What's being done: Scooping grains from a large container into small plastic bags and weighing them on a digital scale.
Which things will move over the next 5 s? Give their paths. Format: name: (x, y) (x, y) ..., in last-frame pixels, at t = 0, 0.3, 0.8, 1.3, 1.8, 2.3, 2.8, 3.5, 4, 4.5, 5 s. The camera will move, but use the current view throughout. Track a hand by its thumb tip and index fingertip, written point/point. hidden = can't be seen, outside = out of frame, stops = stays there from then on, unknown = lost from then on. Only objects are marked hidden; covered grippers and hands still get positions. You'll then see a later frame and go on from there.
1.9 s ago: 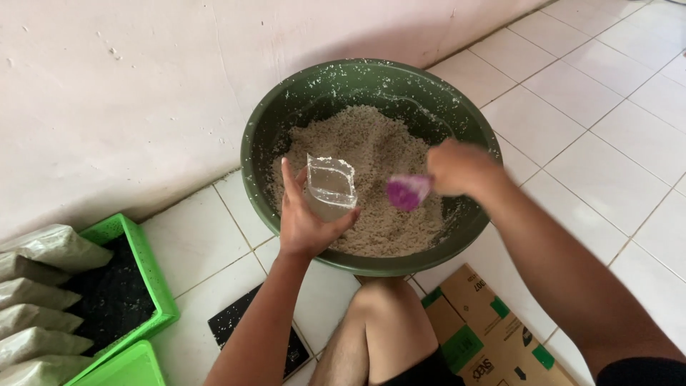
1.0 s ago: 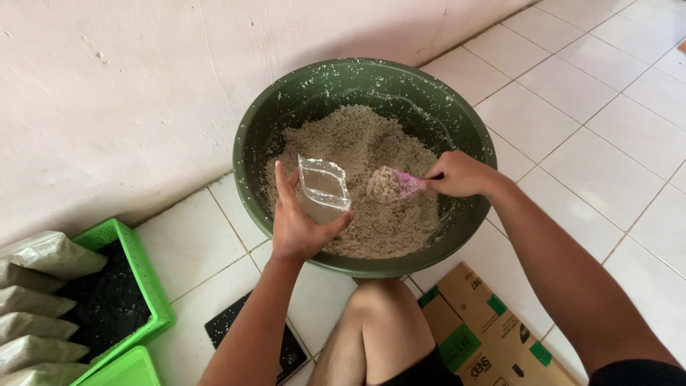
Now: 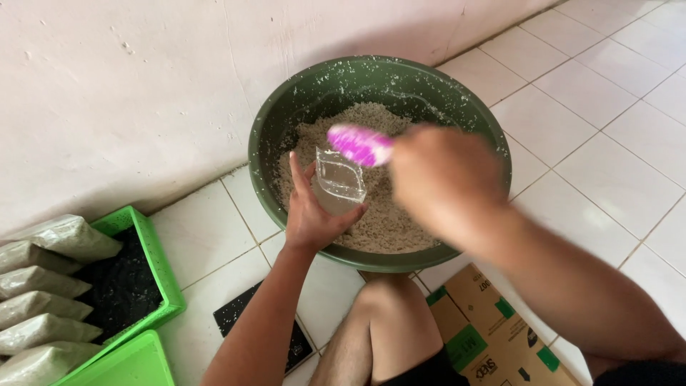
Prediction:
purple plastic scoop: (364, 146) (425, 174) (406, 217) (416, 191) (420, 194) (388, 149) (354, 154) (376, 215) (396, 169) (372, 152) (364, 150)
right hand: (412, 167)/(406, 173) (464, 172)/(461, 175) (414, 214)/(440, 216) (440, 192)/(443, 198) (445, 193)/(448, 202) (430, 151)/(432, 163) (394, 169)/(398, 173) (389, 211)/(415, 211) (431, 172)/(430, 177) (413, 163)/(415, 180) (407, 168)/(414, 174)

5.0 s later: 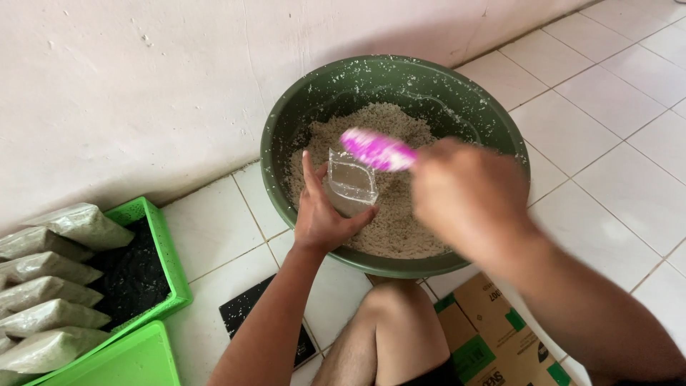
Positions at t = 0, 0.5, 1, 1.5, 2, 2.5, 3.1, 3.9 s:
purple plastic scoop: (381, 151) (391, 201) (407, 195) (417, 191) (423, 185) (422, 182) (380, 161) (436, 200)
right hand: (425, 172)/(430, 178) (412, 194)/(426, 199) (429, 194)/(450, 200) (446, 190)/(449, 199) (452, 192)/(453, 199) (455, 191)/(454, 192) (422, 177)/(423, 190) (455, 194)/(463, 201)

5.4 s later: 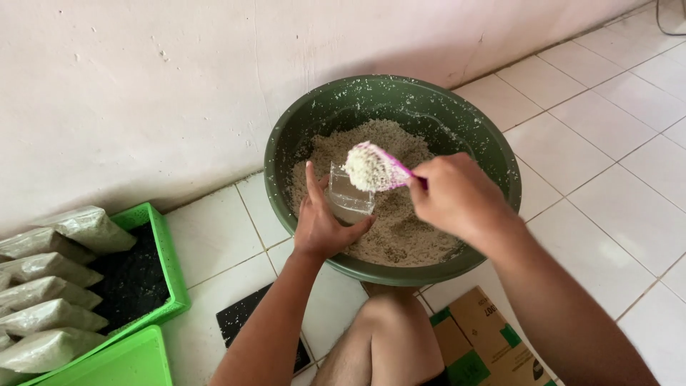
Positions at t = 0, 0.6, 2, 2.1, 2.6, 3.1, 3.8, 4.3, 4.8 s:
purple plastic scoop: (382, 168) (417, 167) (388, 164) (381, 167) (410, 165) (406, 221) stops
small clear plastic bag: (350, 196) (351, 192) (351, 193) (351, 194) (349, 190) (360, 201) (371, 175) (370, 193) (373, 190)
left hand: (367, 220)/(308, 166) (370, 221)/(311, 165) (370, 220)/(313, 166) (370, 220)/(312, 166) (368, 222)/(313, 166) (331, 190)/(341, 169) (342, 178)/(341, 177) (335, 179)/(339, 177) (334, 180)/(339, 175)
right hand: (419, 182)/(421, 201) (452, 183)/(455, 200) (428, 181)/(425, 184) (421, 182)/(417, 188) (439, 188)/(447, 203) (381, 229)/(384, 218) (398, 174)/(393, 170) (406, 185)/(405, 181) (409, 182)/(410, 177)

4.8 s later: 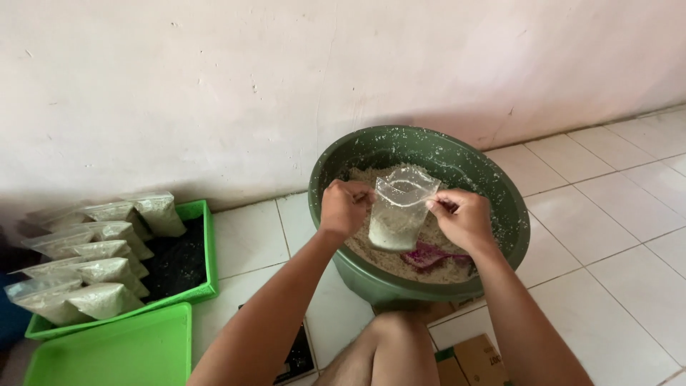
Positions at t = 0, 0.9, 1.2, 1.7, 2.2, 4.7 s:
purple plastic scoop: (429, 256) (429, 256) (429, 256) (429, 256) (429, 256) (418, 235)
small clear plastic bag: (400, 210) (253, 318) (255, 324) (261, 321) stops
left hand: (370, 196)/(374, 193) (228, 323)/(228, 323) (234, 331)/(232, 329) (239, 344)/(236, 329) (222, 338)/(212, 326) (217, 344)/(195, 337)
right hand: (431, 207)/(432, 203) (281, 304)/(281, 304) (278, 316)/(279, 315) (289, 331)/(286, 314) (342, 274)/(340, 262) (449, 240)/(449, 242)

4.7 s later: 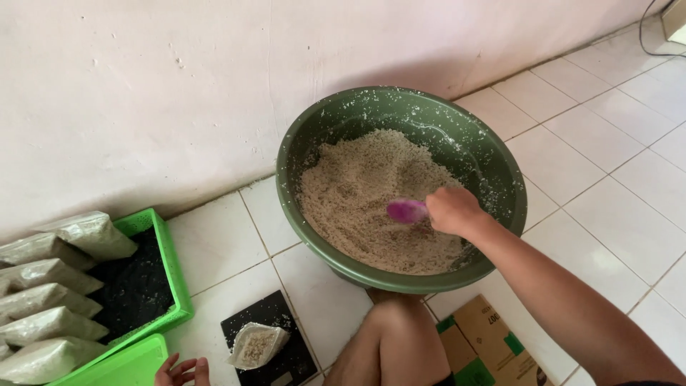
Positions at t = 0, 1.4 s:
purple plastic scoop: (409, 211) (376, 208)
left hand: (202, 361)/(175, 359) (233, 380)/(221, 353)
right hand: (443, 213)/(442, 215) (408, 225)/(408, 230)

